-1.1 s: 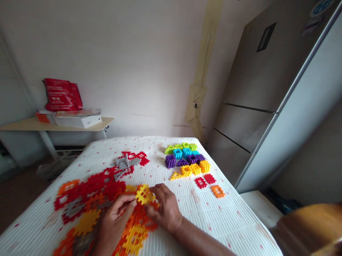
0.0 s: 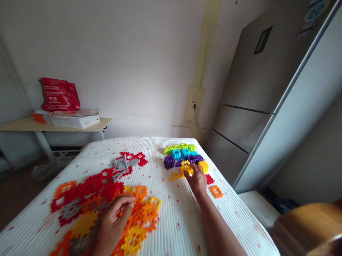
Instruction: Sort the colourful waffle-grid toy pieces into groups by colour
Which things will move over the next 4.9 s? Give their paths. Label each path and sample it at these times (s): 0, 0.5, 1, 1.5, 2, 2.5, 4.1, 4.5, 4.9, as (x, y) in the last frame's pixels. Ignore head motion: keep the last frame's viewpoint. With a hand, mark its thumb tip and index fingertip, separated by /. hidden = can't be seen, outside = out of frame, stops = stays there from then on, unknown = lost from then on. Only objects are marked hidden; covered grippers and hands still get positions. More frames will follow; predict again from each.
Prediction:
left hand: (132, 204)/(133, 202) (134, 205)/(136, 204) (135, 206)/(137, 205) (136, 206)/(138, 205) (135, 206)/(137, 206) (134, 206)/(137, 207) (136, 188)/(136, 181) unknown
right hand: (187, 170)/(190, 165) (188, 171)/(190, 166) (190, 170)/(193, 164) (188, 172)/(189, 170) (186, 173)/(189, 170) (186, 173)/(189, 171) (180, 173)/(180, 171) stops

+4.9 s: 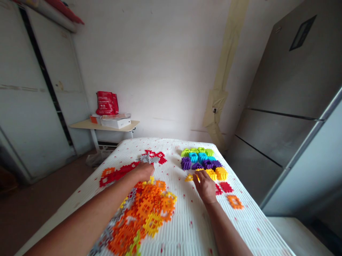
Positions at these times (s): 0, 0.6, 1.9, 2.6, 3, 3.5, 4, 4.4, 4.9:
second yellow four-hole grid piece: hidden (159, 184) (211, 172) (210, 172) (210, 172) (209, 172) (209, 173) hidden hidden
solid yellow square piece: (119, 200) (119, 200) (119, 200) (119, 200) (119, 200) (119, 200) (118, 201) (119, 192) (152, 181)
left hand: (155, 175)/(155, 171) (155, 185)/(156, 180) (156, 192)/(155, 186) (155, 192)/(155, 188) (156, 192)/(155, 188) (139, 182)/(141, 180) (118, 205)/(124, 195) (121, 194)/(125, 191) (150, 178)/(149, 176)
right hand: (195, 175)/(194, 174) (168, 192)/(170, 183) (212, 176)/(213, 174) (211, 176)/(213, 176) (211, 176)/(213, 175) (211, 173)/(211, 171) (209, 172)/(209, 170) (208, 172)/(206, 171) (192, 177)/(190, 180)

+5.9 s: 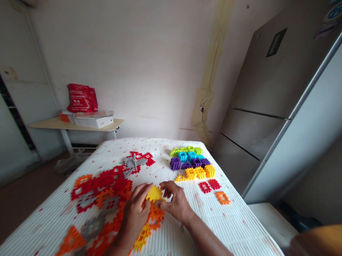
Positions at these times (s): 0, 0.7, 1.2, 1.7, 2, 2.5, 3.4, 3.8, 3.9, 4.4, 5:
solid yellow square piece: (154, 194) (150, 193) (153, 192) (210, 165) (211, 169) (211, 169) hidden hidden hidden hidden hidden
yellow round-hole frame piece: (161, 203) (161, 203) (161, 203) (161, 203) (161, 203) (161, 203) (161, 203) (160, 203) (158, 205) (165, 194) (155, 199)
left hand: (145, 197)/(153, 185) (147, 191)/(144, 190) (150, 192)/(145, 191) (147, 189)/(142, 181) (148, 190)/(143, 183) (148, 190)/(144, 183) (157, 217)/(164, 202) (145, 204)/(154, 193) (140, 200)/(150, 189) (145, 197)/(151, 189) (150, 196)/(149, 194)
right hand: (157, 203)/(160, 187) (155, 204)/(157, 189) (151, 207)/(154, 189) (209, 167)/(211, 162) (213, 171)/(214, 167) (212, 171)/(213, 167) (174, 197)/(169, 197) (161, 217)/(161, 196) (159, 218)/(160, 196) (169, 205)/(162, 184) (161, 209)/(151, 190)

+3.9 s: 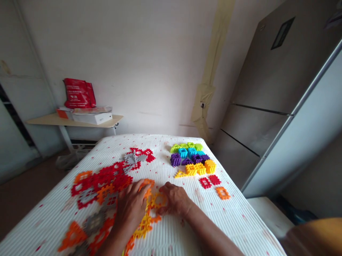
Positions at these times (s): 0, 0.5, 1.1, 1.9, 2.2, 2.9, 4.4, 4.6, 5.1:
yellow round-hole frame piece: (158, 200) (165, 190) (155, 195) (152, 188) (151, 187) (168, 172) (192, 168) (192, 169) hidden
yellow open frame piece: hidden hidden hidden hidden hidden (147, 201) (150, 186) stops
left hand: (140, 196)/(150, 185) (145, 193)/(151, 185) (150, 192)/(150, 190) (147, 189)/(143, 186) (146, 189)/(143, 185) (144, 188)/(141, 183) (147, 189)/(144, 183) stops
right hand: (159, 213)/(160, 192) (169, 200)/(162, 180) (161, 204)/(151, 186) (151, 200)/(154, 183) (151, 201)/(154, 184) (168, 181)/(170, 171) (192, 170)/(195, 165) (192, 172)/(196, 168) (197, 168)/(200, 164)

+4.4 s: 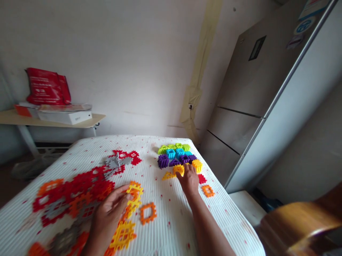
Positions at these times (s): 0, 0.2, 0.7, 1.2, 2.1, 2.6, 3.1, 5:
yellow open frame piece: (134, 191) (134, 191) (134, 191) (133, 190) (134, 193) (134, 192) (178, 166) hidden
left hand: (131, 194)/(128, 188) (131, 194)/(129, 187) (131, 194)/(128, 186) (130, 193)/(129, 186) (130, 192)/(127, 185) (130, 193)/(127, 183) (127, 190)/(123, 182) (107, 199)/(107, 196)
right hand: (179, 171)/(183, 165) (179, 173)/(184, 168) (184, 168)/(187, 164) (189, 169)/(192, 167) (170, 174)/(170, 170) (133, 209)/(137, 191) (179, 169)/(182, 166) (141, 208)/(140, 192)

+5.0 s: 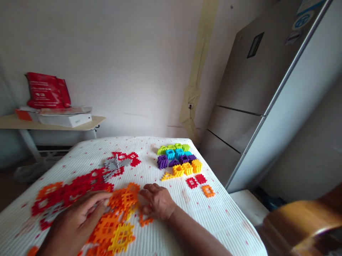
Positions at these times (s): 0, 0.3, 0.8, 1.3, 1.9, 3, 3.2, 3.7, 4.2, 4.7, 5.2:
orange grid piece: hidden hidden (121, 207) (123, 201) (124, 198) (117, 202) (120, 201) (187, 183) (209, 190) stops
left hand: (104, 202)/(105, 199) (103, 205)/(106, 200) (116, 210)/(129, 195) (118, 206)/(123, 198) (120, 203)/(113, 185) (119, 202)/(114, 204) (120, 204)/(116, 204) (113, 201)/(113, 198) unknown
right hand: (141, 210)/(139, 193) (136, 218)/(137, 201) (139, 211)/(137, 202) (137, 214)/(135, 199) (120, 219)/(129, 192) (123, 214)/(127, 193) (124, 215)/(128, 194) (186, 191)/(186, 180) (211, 194)/(210, 189) (210, 195)/(210, 188) (189, 192)/(187, 186)

